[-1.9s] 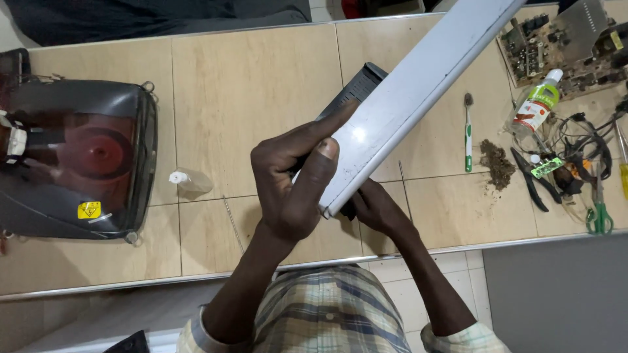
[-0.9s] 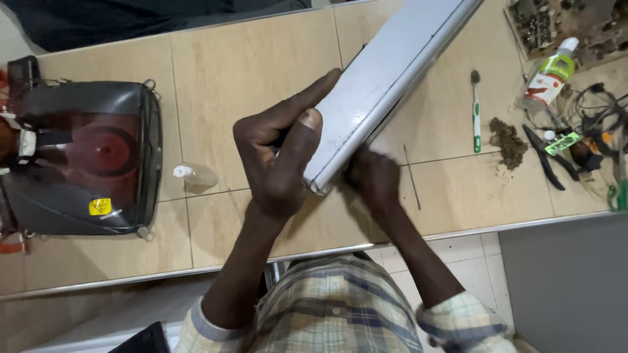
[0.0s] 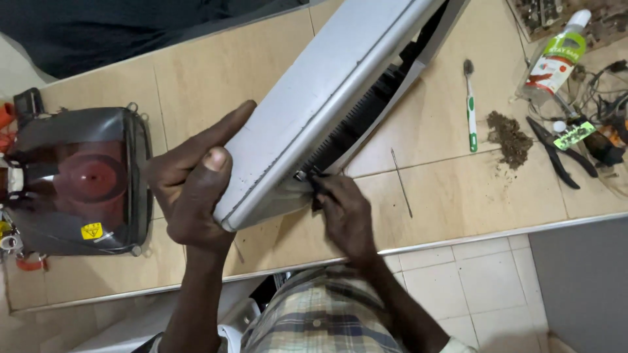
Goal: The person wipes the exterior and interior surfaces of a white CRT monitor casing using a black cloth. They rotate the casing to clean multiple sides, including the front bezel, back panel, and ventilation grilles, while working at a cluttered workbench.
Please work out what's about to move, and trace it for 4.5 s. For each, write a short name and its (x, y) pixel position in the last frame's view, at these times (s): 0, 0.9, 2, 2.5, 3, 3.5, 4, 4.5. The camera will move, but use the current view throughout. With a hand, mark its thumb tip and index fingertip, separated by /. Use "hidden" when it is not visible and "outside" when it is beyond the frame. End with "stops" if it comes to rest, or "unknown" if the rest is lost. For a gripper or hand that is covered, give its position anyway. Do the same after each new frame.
white CRT monitor casing: (339, 113) (335, 112) (298, 102) (312, 114) (316, 109) (312, 92) (315, 86) (299, 89)
black cloth: (316, 186) hidden (296, 200) (318, 192) (317, 192) (390, 107) (409, 105) (435, 111)
left hand: (223, 159)/(239, 109) (217, 159)/(236, 113) (206, 158)/(229, 115) (215, 158)/(235, 114) (218, 159)/(236, 115) (212, 140)/(232, 99) (214, 156)/(236, 114) (197, 173)/(157, 102)
right hand: (324, 194)/(315, 178) (252, 216)/(259, 161) (289, 211)/(304, 181) (345, 195)/(316, 180) (317, 188)/(315, 182) (406, 103)/(402, 93) (413, 93)/(416, 85) (436, 100)/(446, 83)

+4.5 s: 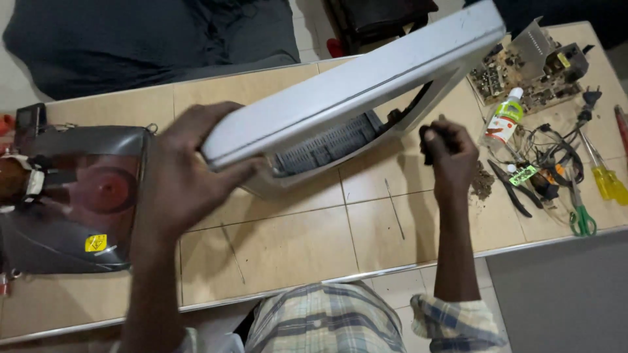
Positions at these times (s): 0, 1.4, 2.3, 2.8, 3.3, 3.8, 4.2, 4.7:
white CRT monitor casing: (353, 108) (331, 107) (316, 77) (296, 107) (273, 108) (288, 99) (304, 92) (328, 78)
black cloth: (427, 143) (388, 121) (373, 153) (346, 191) (317, 200) (308, 203) (320, 196) (360, 166)
left hand: (261, 167)/(242, 109) (366, 152)/(364, 139) (333, 163)/(345, 161) (225, 200)/(113, 170) (271, 177)/(176, 144) (255, 128)/(191, 30) (260, 92)/(232, 23) (310, 130)/(308, 47)
right hand: (428, 135)/(434, 123) (384, 111)/(411, 110) (381, 130)/(415, 131) (354, 168)/(370, 174) (318, 179)/(327, 196) (307, 181)/(308, 198) (315, 173)/(333, 207) (357, 146)/(376, 165)

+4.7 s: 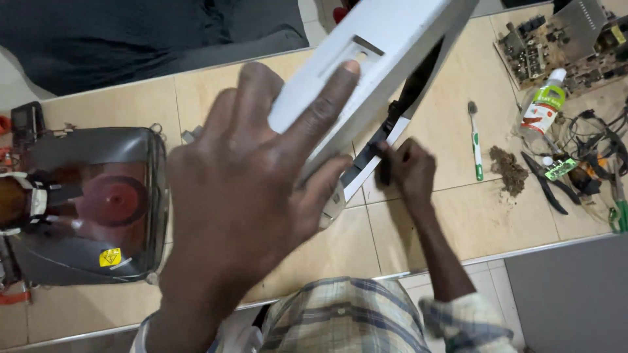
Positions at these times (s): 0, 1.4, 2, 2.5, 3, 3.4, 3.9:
white CRT monitor casing: (373, 98) (358, 104) (365, 102) (351, 102) (325, 103) stops
black cloth: (384, 165) (396, 126) (397, 124) (399, 126) (396, 118) (394, 122) (394, 123)
left hand: (346, 157)/(350, 63) (326, 153)/(325, 56) (336, 149)/(347, 60) (304, 129)/(308, 33) (274, 107)/(263, 16) (268, 109)/(255, 15) (277, 112)/(264, 21)
right hand: (380, 143)/(402, 164) (398, 115)/(404, 117) (398, 115)/(410, 114) (405, 118)/(415, 109) (399, 115)/(414, 100) (387, 111)/(413, 97) (389, 113)/(412, 100)

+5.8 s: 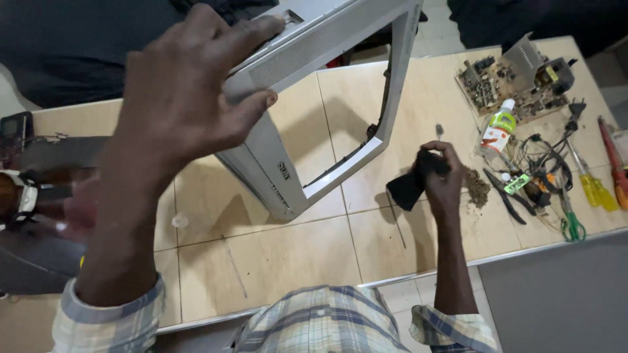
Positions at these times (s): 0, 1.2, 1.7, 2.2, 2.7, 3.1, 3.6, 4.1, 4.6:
white CRT monitor casing: (319, 103) (332, 83) (353, 80) (308, 96) (316, 85) (307, 86) (325, 78) (337, 76) (347, 80)
black cloth: (414, 181) (384, 103) (421, 69) (394, 145) (389, 74) (381, 99) (382, 16) (392, 89) (392, 77)
left hand: (270, 94)/(277, 16) (291, 106)/(303, 28) (299, 113)/(316, 38) (254, 91)/(254, 17) (270, 98)/(266, 24) (258, 98)/(244, 30) (276, 105)/(269, 27) (286, 105)/(279, 28) (296, 107)/(291, 29)
right hand: (422, 161)/(424, 148) (391, 87)/(414, 67) (435, 28)/(456, 26) (416, 137)/(417, 141) (402, 63)/(397, 71) (388, 93)/(389, 86) (395, 10)/outside (399, 83)/(400, 79) (402, 80)/(399, 67)

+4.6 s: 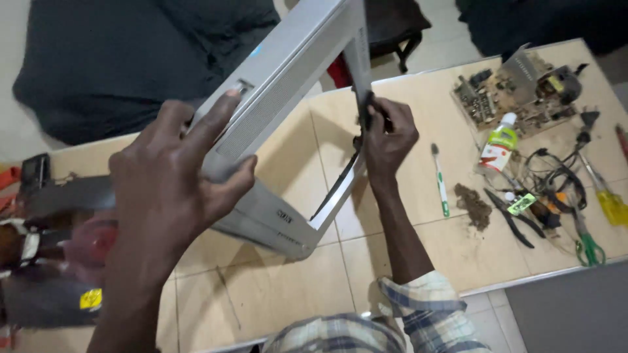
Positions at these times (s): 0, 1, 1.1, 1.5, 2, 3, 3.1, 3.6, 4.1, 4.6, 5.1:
white CRT monitor casing: (299, 132) (283, 135) (280, 137) (242, 167) (232, 182) (239, 176) (228, 179) (230, 185) (240, 185) (288, 190) (287, 200)
black cloth: (367, 111) (379, 57) (354, 63) (299, 79) (302, 87) (214, 165) (159, 292) (293, 126) (289, 163) (338, 183) (337, 201)
left hand: (251, 161)/(234, 92) (239, 226)/(183, 192) (246, 233)/(202, 209) (175, 253)/(163, 203) (164, 258)/(152, 225) (189, 286)/(176, 261) (170, 286)/(182, 248) (191, 279)/(188, 266) (224, 324)/(202, 239) (291, 346)/(242, 251) outside/(243, 258)
right hand: (377, 112)/(372, 100) (375, 67)/(359, 34) (351, 63)/(328, 40) (283, 62)/(266, 65) (295, 78)/(282, 62) (229, 162)/(210, 158) (158, 290)/(147, 269) (293, 112)/(294, 116) (288, 160)/(299, 155) (340, 178)/(343, 176) (335, 199)/(341, 184)

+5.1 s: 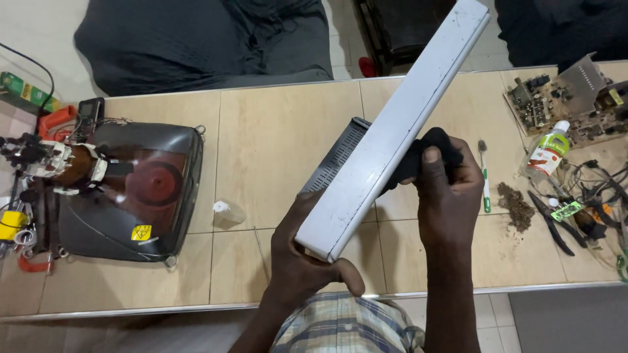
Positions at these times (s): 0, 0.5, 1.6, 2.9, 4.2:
white CRT monitor casing: (388, 142) (387, 141) (384, 141) (367, 143) (364, 137)
black cloth: (424, 157) (423, 158) (436, 155) (391, 127) (377, 137)
left hand: (371, 289)/(332, 194) (373, 285)/(335, 195) (368, 277)/(331, 189) (370, 259)/(329, 190) (367, 257)/(327, 189)
right hand: (430, 151)/(425, 143) (429, 152)/(425, 146) (462, 146)/(482, 120) (416, 127)/(386, 137) (404, 133)/(381, 147)

